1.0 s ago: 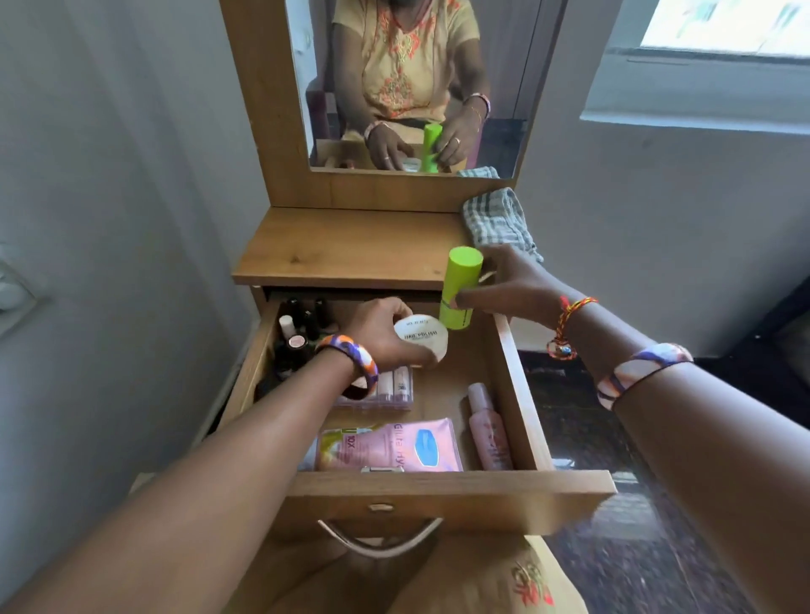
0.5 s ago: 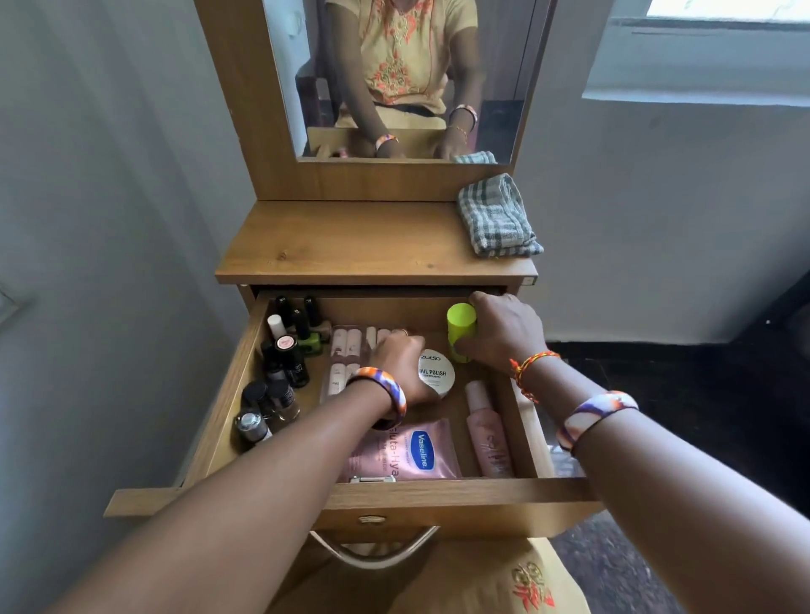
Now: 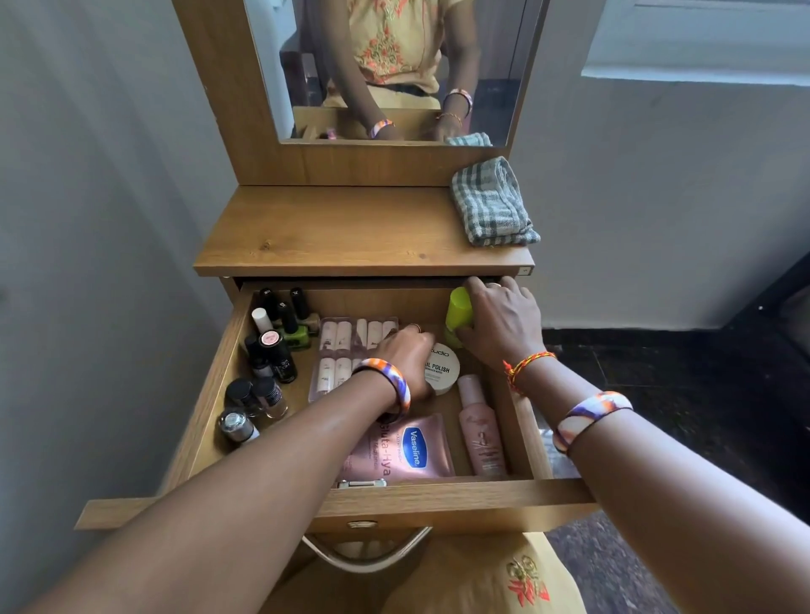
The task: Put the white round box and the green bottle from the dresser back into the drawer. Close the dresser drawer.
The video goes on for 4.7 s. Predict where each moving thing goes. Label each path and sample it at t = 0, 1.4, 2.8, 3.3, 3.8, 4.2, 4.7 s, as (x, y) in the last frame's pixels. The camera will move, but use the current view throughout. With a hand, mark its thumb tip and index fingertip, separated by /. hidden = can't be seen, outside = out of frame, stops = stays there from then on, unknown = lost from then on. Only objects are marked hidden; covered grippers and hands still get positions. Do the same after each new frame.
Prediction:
white round box: (439, 368) (434, 335) (392, 440) (392, 440) (392, 440) (392, 440) hidden
green bottle: (458, 317) (462, 311) (455, 335) (455, 335) (455, 335) (455, 335) hidden
wooden dresser drawer with metal handle: (364, 501) (364, 501) (364, 501) (368, 483) (371, 468) (364, 459) (365, 414)
left hand: (435, 385)/(429, 347) (409, 339)/(411, 319) (374, 456)/(372, 468) unknown
right hand: (458, 323)/(469, 290) (487, 321)/(476, 315) (439, 395)/(434, 383) unknown

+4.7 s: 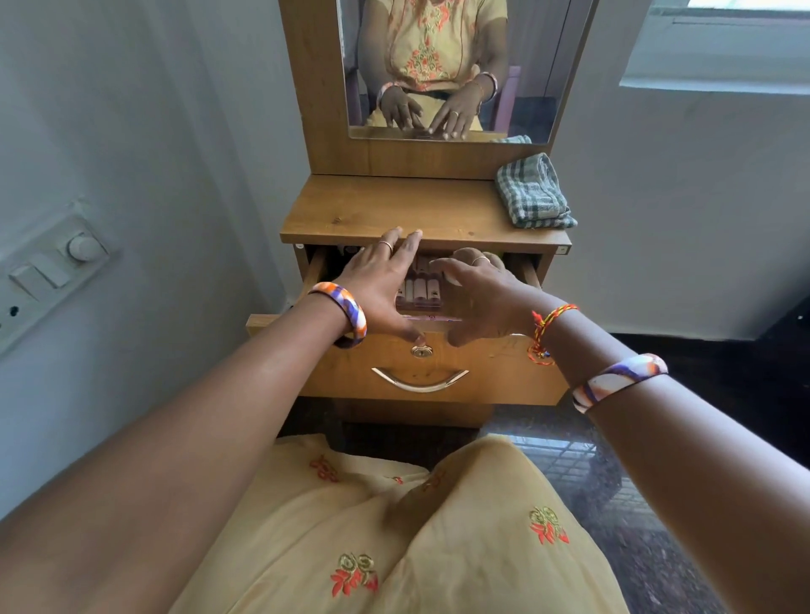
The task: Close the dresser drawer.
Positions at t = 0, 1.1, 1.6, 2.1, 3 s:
wooden dresser drawer with metal handle: (420, 358) (421, 298) (423, 277) stops
left hand: (425, 335)/(421, 225) (425, 269)/(399, 214) (418, 249)/(395, 220) (409, 270)/(395, 239) (408, 257)/(394, 227)
right hand: (445, 340)/(429, 257) (447, 292)/(447, 224) (457, 288)/(453, 240) (458, 277)/(452, 237) (454, 274)/(452, 232)

